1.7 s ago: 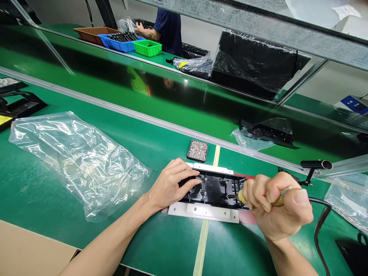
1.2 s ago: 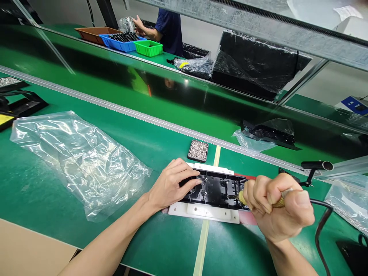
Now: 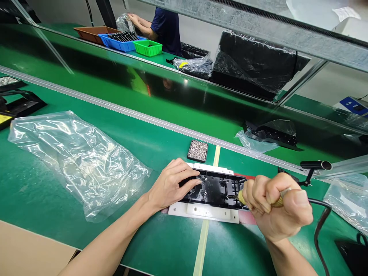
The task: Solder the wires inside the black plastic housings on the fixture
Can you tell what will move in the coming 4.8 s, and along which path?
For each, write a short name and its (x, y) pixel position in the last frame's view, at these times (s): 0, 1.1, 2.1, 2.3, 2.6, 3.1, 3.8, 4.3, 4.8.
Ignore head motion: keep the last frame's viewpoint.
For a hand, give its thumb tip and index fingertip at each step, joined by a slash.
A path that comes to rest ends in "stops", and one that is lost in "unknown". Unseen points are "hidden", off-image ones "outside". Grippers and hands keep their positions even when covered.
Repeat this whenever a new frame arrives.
yellow-handled soldering iron: (259, 199) (258, 198) (266, 183) (259, 179) (258, 177) (254, 178) (249, 174) stops
right hand: (294, 187)/(272, 205) (292, 184)/(271, 202) (313, 155)/(291, 180) (295, 155)/(279, 175) (290, 156)/(277, 174) (286, 155)/(272, 174) (272, 148)/(261, 169) (268, 148)/(262, 154) (272, 147)/(260, 166)

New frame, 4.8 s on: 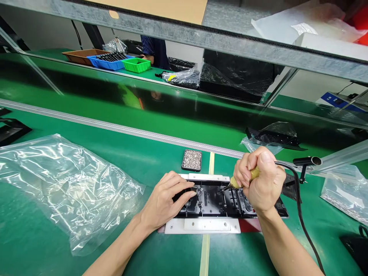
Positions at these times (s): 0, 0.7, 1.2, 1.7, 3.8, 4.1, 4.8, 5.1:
left hand: (192, 192)/(196, 185) (192, 191)/(195, 185) (187, 193)/(192, 187) (185, 196)/(190, 191) unknown
right hand: (261, 150)/(253, 169) (258, 150)/(252, 171) (255, 150)/(249, 171) (252, 150)/(248, 170) unknown

